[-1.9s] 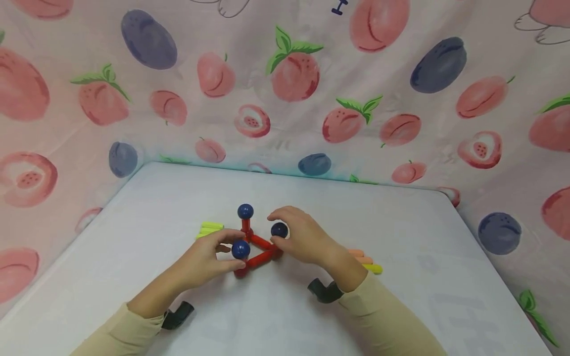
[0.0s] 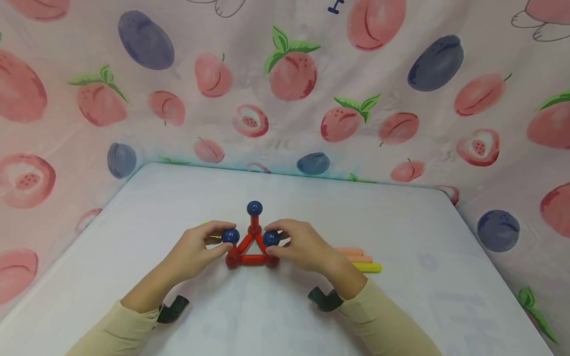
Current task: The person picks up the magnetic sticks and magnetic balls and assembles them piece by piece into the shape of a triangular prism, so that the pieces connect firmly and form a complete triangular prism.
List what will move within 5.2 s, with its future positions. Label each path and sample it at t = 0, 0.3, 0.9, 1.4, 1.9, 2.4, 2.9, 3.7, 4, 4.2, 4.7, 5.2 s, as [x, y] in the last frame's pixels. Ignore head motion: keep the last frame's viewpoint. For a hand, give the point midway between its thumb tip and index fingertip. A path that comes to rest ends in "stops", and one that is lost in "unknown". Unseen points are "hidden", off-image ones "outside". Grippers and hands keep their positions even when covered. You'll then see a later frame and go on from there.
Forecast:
left hand: [235, 236] [235, 235] [236, 234] [233, 234] [235, 225] [240, 220] [258, 248] [252, 239] [249, 240] stops
right hand: [267, 240] [266, 242] [269, 211] [257, 208] [272, 218] [279, 229] [277, 226] [279, 236] [280, 232] [280, 232] [281, 230] [305, 230]

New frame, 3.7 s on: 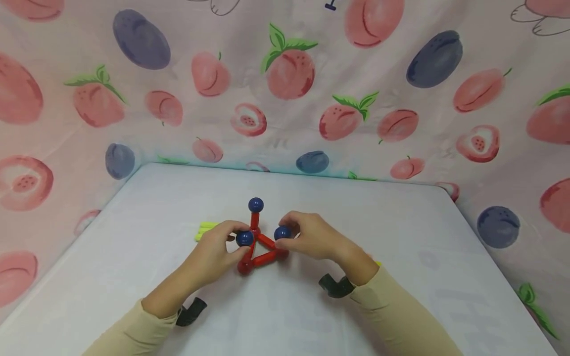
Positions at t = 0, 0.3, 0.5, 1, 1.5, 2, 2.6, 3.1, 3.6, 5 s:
peach magnetic stick: [343, 250] [343, 250] [343, 250] [343, 250] [343, 250] [343, 250] [336, 246] [330, 243] [323, 237] [272, 253]
right hand: [278, 235] [279, 231] [279, 231] [280, 230] [304, 229] [338, 239] [340, 243] [332, 242] [322, 238] [274, 254]

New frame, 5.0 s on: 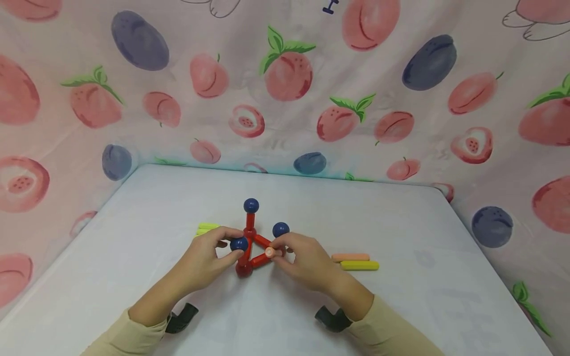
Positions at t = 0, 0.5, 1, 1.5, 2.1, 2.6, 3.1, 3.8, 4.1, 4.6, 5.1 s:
peach magnetic stick: [273, 252] [268, 254] [262, 261] [260, 261] [257, 249] [263, 249] [263, 250] [248, 248] [243, 247] [246, 251] [235, 244]
left hand: [245, 244] [244, 245] [245, 245] [245, 245] [247, 248] [249, 250] [249, 250] [232, 230] [231, 223] [268, 250] [254, 247]
right hand: [272, 254] [268, 256] [266, 259] [259, 260] [257, 251] [262, 248] [278, 224] [268, 248] [273, 244] [279, 212] [278, 221]

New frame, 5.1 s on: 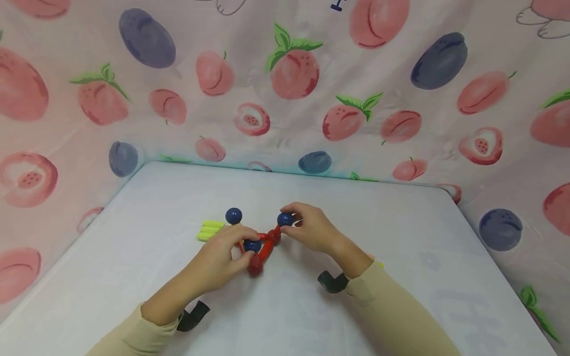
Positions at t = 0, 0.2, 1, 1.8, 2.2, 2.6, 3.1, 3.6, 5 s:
peach magnetic stick: [240, 242] [246, 221] [252, 227] stops
peach magnetic stick: [363, 259] [363, 259] [363, 259] [363, 259] [363, 259] [363, 259] [363, 259] [340, 256] [325, 232]
left hand: [258, 246] [247, 240] [243, 230] stops
right hand: [282, 220] [284, 230] [279, 225] [280, 224] [283, 227] [293, 226] [334, 240] [342, 249] [325, 234]

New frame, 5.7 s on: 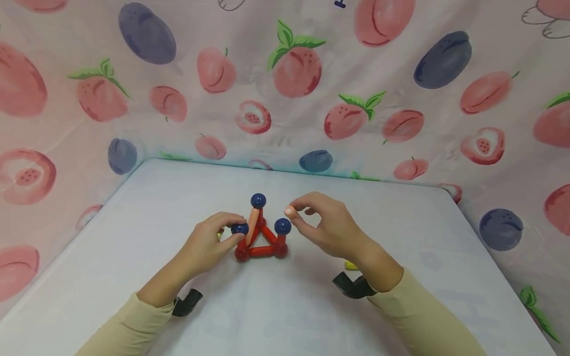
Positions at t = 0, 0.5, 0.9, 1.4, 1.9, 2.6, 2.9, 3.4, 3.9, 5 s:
peach magnetic stick: [291, 212] [258, 213] [256, 222] [256, 232] [257, 234] [257, 237] [264, 240] [264, 240] [263, 240] [254, 244]
right hand: [289, 215] [259, 217] [254, 225] [253, 233] [255, 236] [258, 236] [272, 227] [283, 227] [281, 236] [284, 233]

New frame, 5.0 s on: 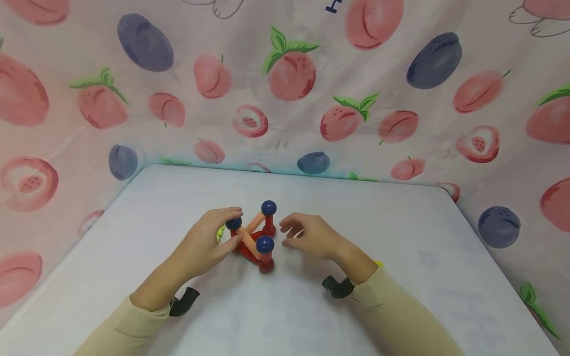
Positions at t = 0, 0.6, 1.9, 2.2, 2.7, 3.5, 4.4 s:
peach magnetic stick: [256, 222] [257, 220] [271, 222] stops
peach magnetic stick: [251, 245] [251, 249] [255, 223] stops
left hand: [244, 226] [270, 245] [246, 223] stops
right hand: [282, 234] [268, 207] [283, 223] [281, 224] [280, 224] [320, 230] [351, 258]

